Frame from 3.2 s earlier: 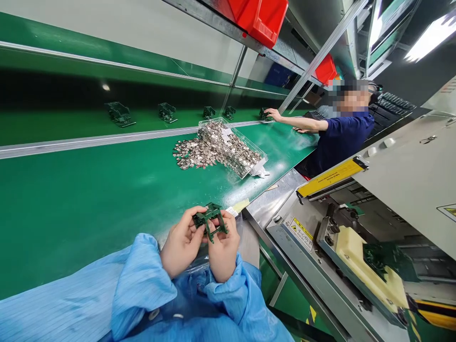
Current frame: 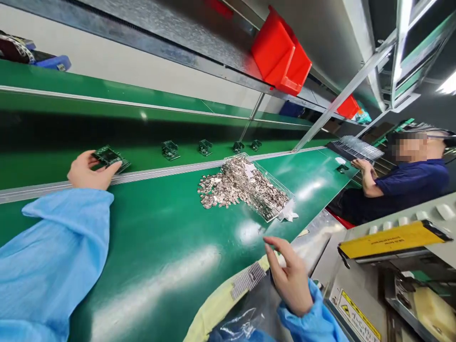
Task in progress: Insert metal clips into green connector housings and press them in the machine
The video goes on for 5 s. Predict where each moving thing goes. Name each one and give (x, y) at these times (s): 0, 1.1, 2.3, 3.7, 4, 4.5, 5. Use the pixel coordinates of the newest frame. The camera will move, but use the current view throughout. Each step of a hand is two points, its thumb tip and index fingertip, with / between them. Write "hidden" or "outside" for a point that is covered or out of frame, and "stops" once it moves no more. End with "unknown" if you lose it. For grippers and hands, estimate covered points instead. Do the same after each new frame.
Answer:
green connector housing: (109, 159) (149, 153) stops
green connector housing: hidden outside (169, 263) (228, 331) outside (255, 272) (264, 275)
left hand: (125, 163)/(101, 152) outside (177, 284)/(171, 247) (227, 338)/(227, 306) outside/(233, 316) (263, 287)/(251, 259) (273, 291)/(260, 264)
right hand: (266, 247)/(262, 240) (232, 210)/(231, 209) (235, 328)/(232, 324) (238, 331)/(245, 332) (240, 340)/outside (254, 297)/(246, 301) (248, 291)/(242, 309)

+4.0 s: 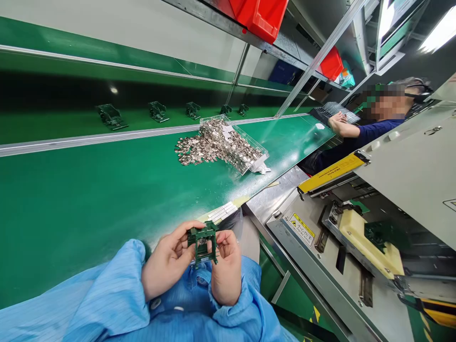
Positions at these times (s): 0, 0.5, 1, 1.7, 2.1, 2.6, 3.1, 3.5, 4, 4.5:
green connector housing: (381, 236) (381, 236) (381, 236) (381, 236) (381, 236) (381, 236) (381, 236) (381, 236) (381, 236) outside
green connector housing: (203, 242) (225, 202) (234, 205) (234, 197) (208, 199) (209, 210) (209, 212) (212, 215) (254, 238) outside
left hand: (202, 246)/(205, 228) (230, 209)/(223, 195) (239, 213)/(232, 200) (237, 202)/(230, 189) (215, 204)/(205, 192) (208, 216)/(202, 202) (209, 219)/(202, 206) (214, 223)/(208, 207) (254, 246)/(249, 228) (404, 286)/(408, 247)
right hand: (209, 239)/(217, 244) (226, 222)/(222, 228) (222, 220)/(218, 232) (215, 228)/(211, 238) (225, 228)/(222, 233) (210, 212)/(208, 214) (210, 212)/(210, 214) (218, 217)/(221, 207) (256, 247)/(261, 222) outside

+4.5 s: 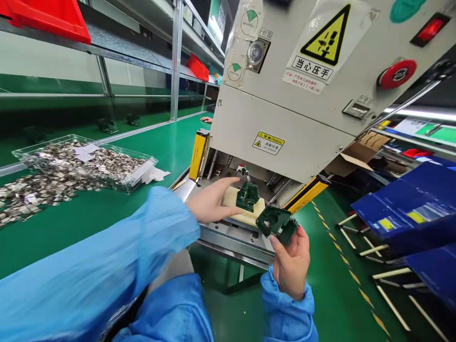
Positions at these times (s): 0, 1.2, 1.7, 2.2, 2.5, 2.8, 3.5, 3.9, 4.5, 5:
green connector housing: (247, 197) (169, 241) (167, 235) outside outside outside stops
green connector housing: (276, 224) (242, 194) stops
left hand: (240, 213)/(241, 183) (163, 246)/(176, 223) (125, 259)/(149, 220) unknown
right hand: (271, 238)/(289, 223) (294, 255)/(292, 255) unknown

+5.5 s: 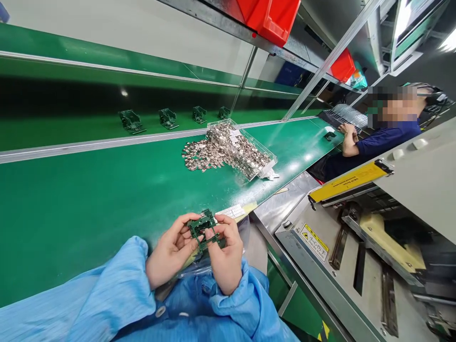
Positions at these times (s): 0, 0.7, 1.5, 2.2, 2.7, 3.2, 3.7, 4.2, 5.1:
green connector housing: (205, 228) (199, 233) (235, 201) (244, 215) (245, 214) (238, 204) (219, 208) (218, 213) (225, 224)
left hand: (202, 237)/(200, 219) (201, 238)/(198, 222) (237, 209)/(234, 196) (248, 220)/(242, 206) (244, 219)/(244, 206) (245, 214)/(241, 200) (228, 217)/(217, 200) (223, 218)/(216, 204) (224, 231)/(222, 215)
right hand: (208, 231)/(207, 233) (204, 232)/(214, 235) (245, 236)/(241, 236) (233, 227)/(225, 241) (227, 236)/(221, 248) (225, 239)/(221, 252) (231, 244)/(224, 244) (243, 242)/(238, 234) (225, 225)/(225, 230)

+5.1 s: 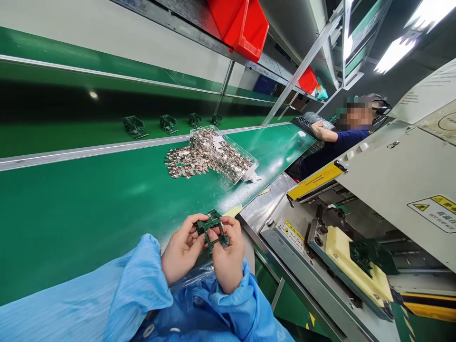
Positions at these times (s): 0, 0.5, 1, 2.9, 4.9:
green connector housing: (362, 256) (362, 256) (370, 255) (91, 142) (99, 126)
green connector housing: (212, 229) (245, 253) outside hidden hidden
left hand: (211, 236)/(208, 220) (235, 255)/(238, 234) (391, 281)/(387, 245) (104, 145)/(78, 130) (90, 232)/(64, 187)
right hand: (212, 230)/(212, 235) (243, 278)/(249, 229) outside (263, 218)/(260, 213) unknown

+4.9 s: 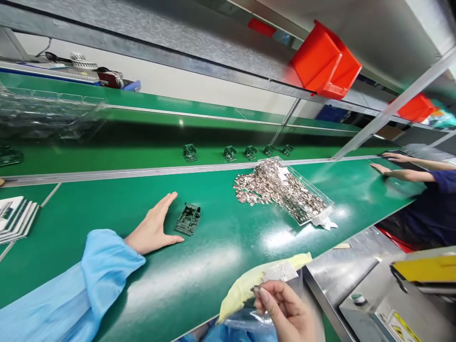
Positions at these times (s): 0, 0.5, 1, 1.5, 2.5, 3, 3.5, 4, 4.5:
green connector housing: (188, 219) (240, 261) (251, 276) (247, 277) (275, 262) (290, 268) (294, 266) (282, 269) (286, 275)
left hand: (183, 234)/(178, 195) (246, 283)/(237, 248) (252, 290)/(250, 263) (246, 278)/(247, 262) (286, 279)/(273, 257) (298, 278)/(284, 257) (294, 269)/(287, 250) (281, 273)/(275, 254) (282, 278)/(281, 260)

